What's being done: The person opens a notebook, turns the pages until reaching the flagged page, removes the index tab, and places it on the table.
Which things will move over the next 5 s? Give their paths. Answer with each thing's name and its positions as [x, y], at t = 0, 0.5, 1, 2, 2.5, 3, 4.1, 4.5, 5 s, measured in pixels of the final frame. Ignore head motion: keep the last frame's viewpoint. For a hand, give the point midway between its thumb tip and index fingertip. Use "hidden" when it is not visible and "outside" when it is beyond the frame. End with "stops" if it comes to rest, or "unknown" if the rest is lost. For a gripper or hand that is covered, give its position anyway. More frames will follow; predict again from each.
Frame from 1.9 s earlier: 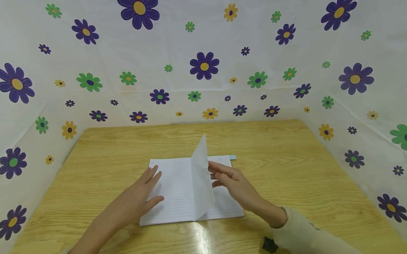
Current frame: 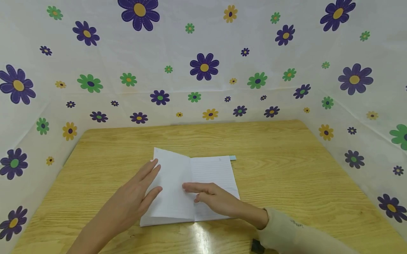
left hand: [163, 176] [167, 191] [169, 201] [166, 201] stops
right hand: [191, 187] [189, 191] [190, 192] [207, 192] [216, 188] [225, 187] [227, 188] [223, 185] [229, 169]

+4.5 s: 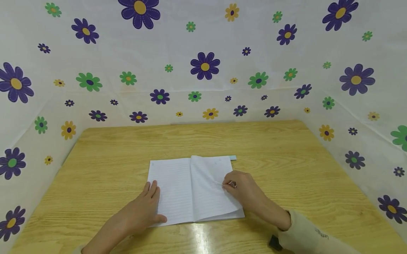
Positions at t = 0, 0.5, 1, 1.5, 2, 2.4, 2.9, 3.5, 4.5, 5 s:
white lined notebook page: [213, 186] [214, 184] [212, 182] [209, 181] [206, 180] [203, 179] [199, 179] [193, 181] [174, 183] [170, 192]
right hand: [224, 185] [229, 169] [226, 169] [221, 168] [217, 169] [213, 172] [208, 176] [203, 180] [194, 188] [193, 191]

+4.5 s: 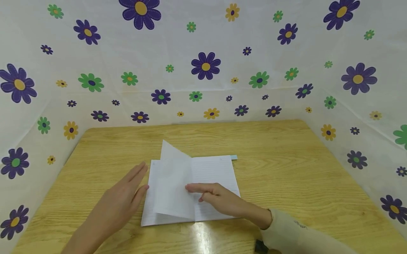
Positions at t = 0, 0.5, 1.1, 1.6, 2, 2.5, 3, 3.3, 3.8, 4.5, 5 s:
white lined notebook page: [175, 183] [171, 191] stops
left hand: [150, 175] [161, 184] [174, 199] [175, 202] [171, 200] [165, 199] stops
right hand: [195, 187] [193, 191] [192, 195] [198, 198] [207, 195] [225, 187] [231, 186] [231, 187] [233, 188] [231, 182] [232, 171]

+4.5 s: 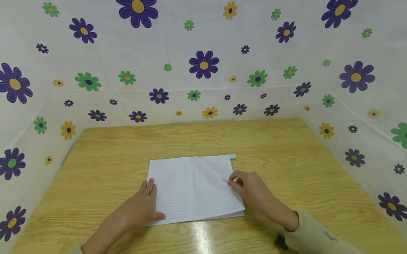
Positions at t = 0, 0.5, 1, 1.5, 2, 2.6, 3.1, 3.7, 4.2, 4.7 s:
white lined notebook page: [215, 186] [213, 182] [211, 180] [209, 180] [207, 180] [201, 179] [197, 179] [186, 180] [175, 182] [170, 190]
right hand: [230, 181] [231, 170] [223, 169] [221, 168] [218, 175] [209, 172] [207, 176] [200, 181] [194, 186] [190, 191]

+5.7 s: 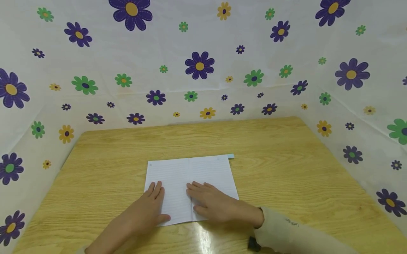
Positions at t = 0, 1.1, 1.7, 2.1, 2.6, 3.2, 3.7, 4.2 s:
right hand: [192, 195] [224, 182] [225, 186] [226, 183] [225, 181] [225, 171] [223, 169] [220, 167]

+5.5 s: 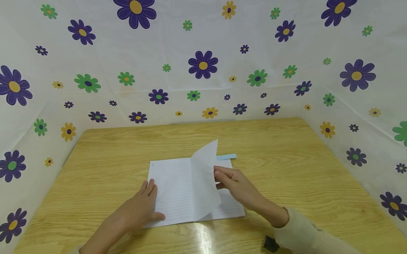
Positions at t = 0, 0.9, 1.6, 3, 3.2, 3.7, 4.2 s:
white lined notebook page: [205, 181] [195, 180] [184, 183] [170, 191] stops
left hand: [163, 199] [161, 199] [157, 184] [167, 195] [170, 199] [168, 201] [166, 200]
right hand: [215, 176] [201, 173] [192, 178] [185, 193] [185, 195] [186, 200] [201, 195]

